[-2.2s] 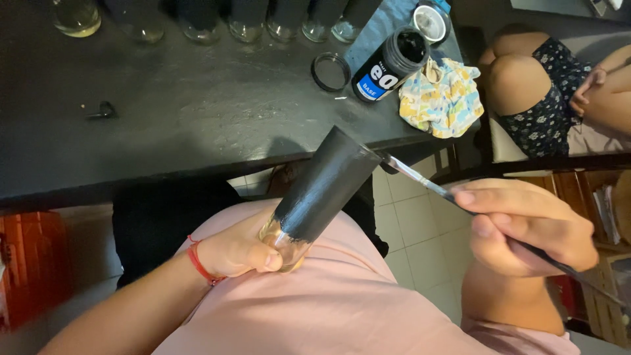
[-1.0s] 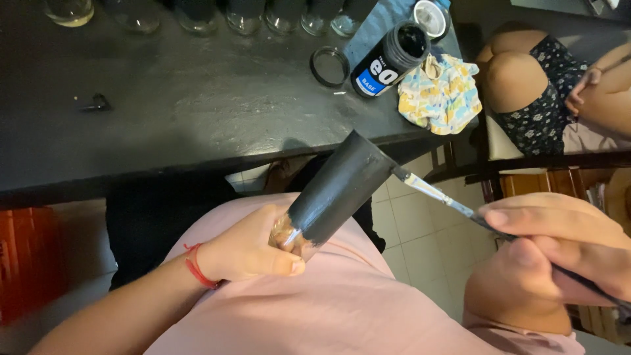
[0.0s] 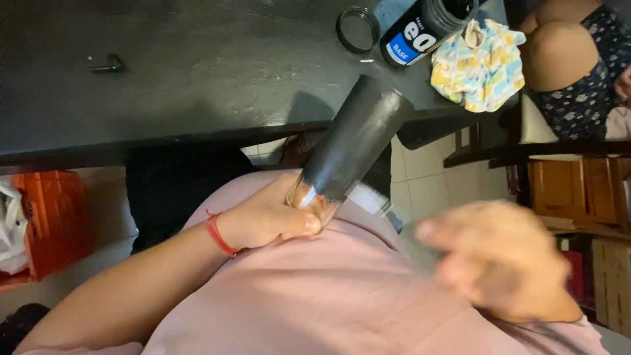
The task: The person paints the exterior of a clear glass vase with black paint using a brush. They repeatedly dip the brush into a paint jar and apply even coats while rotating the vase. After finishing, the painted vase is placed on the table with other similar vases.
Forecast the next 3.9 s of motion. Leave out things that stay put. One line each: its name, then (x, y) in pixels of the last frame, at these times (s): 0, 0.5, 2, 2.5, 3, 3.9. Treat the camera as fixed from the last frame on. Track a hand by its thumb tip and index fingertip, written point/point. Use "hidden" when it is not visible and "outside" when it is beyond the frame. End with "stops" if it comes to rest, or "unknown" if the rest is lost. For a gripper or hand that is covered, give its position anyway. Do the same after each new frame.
tall glass vase partly painted black: (348, 152) (343, 141) (333, 158) (332, 165) (324, 160) (320, 155)
black-handled paintbrush: (444, 254) (505, 201) outside outside outside outside
left hand: (320, 227)/(295, 221) (303, 216)/(306, 212) (316, 248)/(329, 218) (315, 249)/(315, 228) (313, 243)/(319, 224) (311, 241)/(313, 230)
right hand: (437, 267)/(437, 237) (489, 210)/(501, 192) outside outside outside outside

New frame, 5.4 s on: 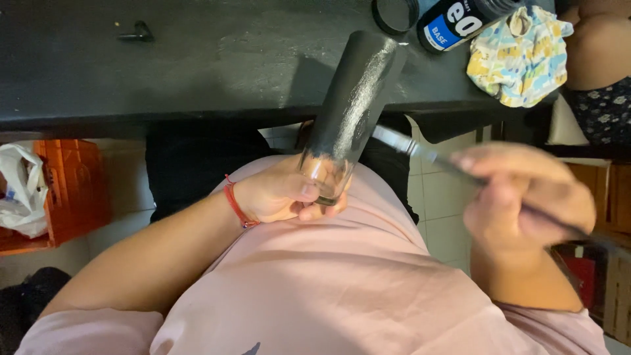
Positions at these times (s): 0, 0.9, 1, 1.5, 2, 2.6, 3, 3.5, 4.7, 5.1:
tall glass vase partly painted black: (350, 116) (352, 128) (352, 128) (353, 132) (360, 135) (354, 125) (352, 124) (353, 127) (356, 162) (357, 157)
black-handled paintbrush: (498, 191) (542, 156) (495, 200) (518, 151) (520, 193) (522, 166) (474, 231) (491, 200) outside outside
left hand: (314, 199)/(335, 198) (313, 210)/(325, 207) (315, 212)/(321, 208) (319, 212)/(335, 205) (315, 207)/(331, 206) (298, 199)/(327, 203) (304, 202)/(333, 203) (311, 217)/(297, 212) (332, 250)/(346, 223) (335, 232)/(354, 194)
right hand: (503, 183)/(495, 185) (555, 155)/(576, 159) (518, 197)/(552, 183) (526, 164)/(515, 150) (522, 187)/(560, 189) (532, 175)/(575, 189) (479, 225)/(462, 209) (493, 233)/(573, 248) outside outside

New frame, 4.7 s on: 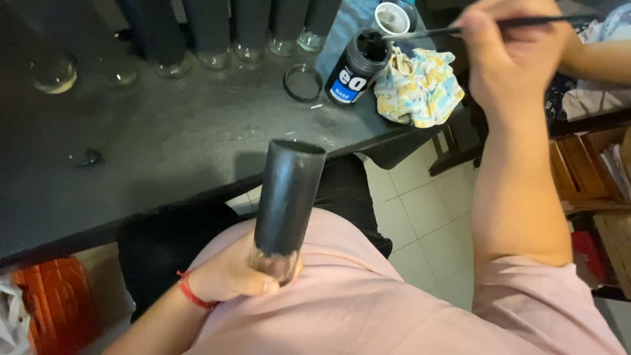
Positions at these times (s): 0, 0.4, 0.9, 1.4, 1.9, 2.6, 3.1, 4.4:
tall glass vase partly painted black: (286, 210) (291, 205) (284, 199) (296, 198) (293, 181) (286, 179) (286, 180) (287, 188)
black-handled paintbrush: (478, 28) (427, 14) (400, 18) (489, 12) (441, 158) (410, 204) (421, 199) (438, 195)
left hand: (279, 292)/(295, 264) (288, 275)/(300, 236) (296, 274)/(301, 237) (298, 268)/(301, 224) (278, 246)/(302, 228) (277, 248)/(272, 256) (284, 249)/(275, 258) (275, 258)/(278, 254)
right hand: (468, 7)/(469, 23) (394, 22)/(411, 29) (375, 36)/(391, 43) outside/(520, 8) (466, 158)/(462, 151) (409, 216)/(411, 200) (420, 204)/(419, 185) (420, 195)/(436, 182)

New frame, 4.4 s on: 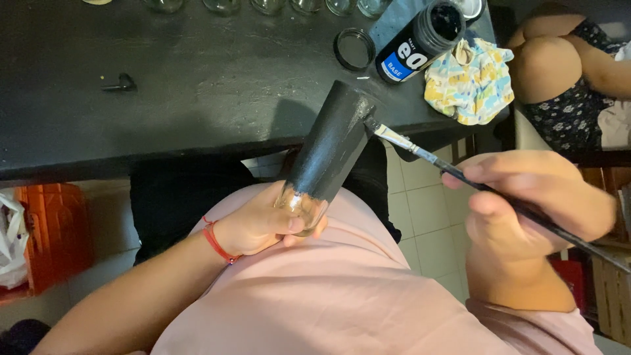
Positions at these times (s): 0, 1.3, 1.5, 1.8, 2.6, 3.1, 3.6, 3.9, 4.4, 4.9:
tall glass vase partly painted black: (326, 158) (330, 162) (333, 163) (332, 161) (330, 151) (330, 143) (322, 140) (321, 137) (321, 143) (324, 147)
black-handled paintbrush: (498, 197) (451, 248) (480, 210) (457, 248) (458, 219) (445, 233) (445, 231) (443, 217) (427, 236) (438, 232)
left hand: (304, 229)/(301, 225) (314, 234)/(301, 230) (315, 236)/(304, 233) (314, 233)/(300, 233) (297, 218)/(306, 218) (289, 205)/(320, 209) (276, 196)/(313, 211) (272, 192)/(310, 211) (270, 193)/(311, 211) (275, 203)/(313, 217)
right hand: (476, 193)/(498, 183) (437, 247)/(453, 250) (456, 218)/(471, 220) (434, 244)/(442, 239) (436, 235)/(443, 229) (420, 234)/(425, 224) (421, 229)/(421, 216) (420, 217)/(429, 204) (419, 224)/(416, 208) (424, 228)/(434, 226)

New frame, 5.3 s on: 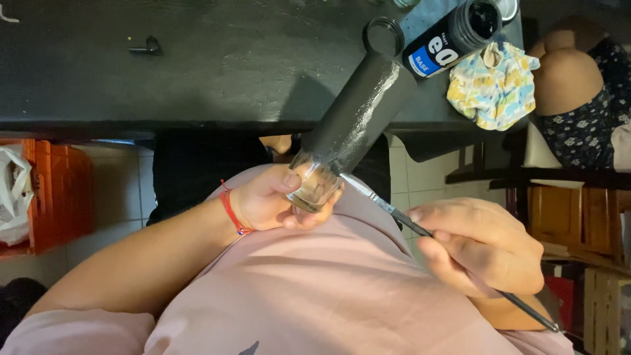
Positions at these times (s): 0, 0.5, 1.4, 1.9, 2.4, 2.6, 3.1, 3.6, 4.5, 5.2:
tall glass vase partly painted black: (351, 130) (345, 136) (331, 141) (337, 148) (343, 143) (344, 142) (349, 129) (344, 131) (338, 132) (348, 140)
black-handled paintbrush: (439, 242) (462, 220) (585, 5) outside (628, 11) outside (521, 178) (529, 172) (484, 194) (440, 227)
left hand: (295, 187)/(328, 204) (299, 193)/(325, 206) (293, 197)/(329, 200) (317, 217)/(316, 211) (319, 202)/(329, 200) (312, 201)/(341, 200) (311, 198)/(343, 188) (286, 186)/(334, 193) (277, 175)/(318, 204) (293, 193)/(328, 207)
right hand: (431, 238)/(426, 215) (442, 217)/(448, 201) outside/(549, 14) (481, 9)/(495, 18) outside outside (512, 184)/(519, 169) (526, 177)/(514, 173) (473, 202)/(499, 196) (447, 228)/(442, 217)

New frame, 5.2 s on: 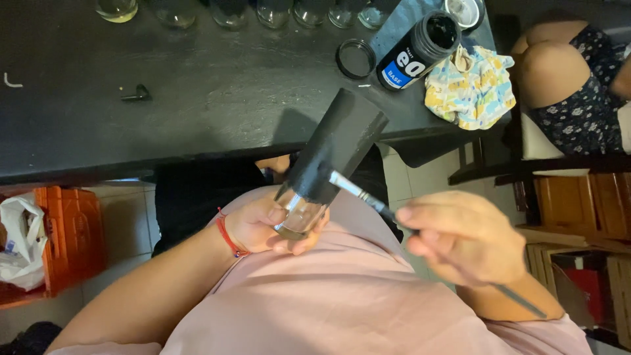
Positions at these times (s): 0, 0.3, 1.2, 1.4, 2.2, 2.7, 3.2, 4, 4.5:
tall glass vase partly painted black: (328, 163) (331, 160) (314, 166) (314, 167) (305, 166) (291, 178) (292, 178) (297, 178) (302, 173)
black-handled paintbrush: (424, 237) (446, 235) (570, 162) (568, 169) (557, 157) (531, 29) (480, 25) (525, 19) (540, 73)
left hand: (280, 218)/(318, 227) (289, 220)/(322, 223) (291, 227)/(315, 214) (290, 228)/(316, 217) (284, 224)/(298, 221) (275, 233)/(300, 228) (276, 235)/(302, 228) (280, 235)/(303, 229) (274, 225)/(305, 223)
right hand: (432, 237)/(423, 227) (439, 229)/(432, 202) (590, 215)/(575, 192) (557, 207)/(547, 184) (538, 173)/(527, 154) (519, 23)/(510, 37) (444, 39)/(447, 47) outside/(547, 18) (596, 56)/(590, 55)

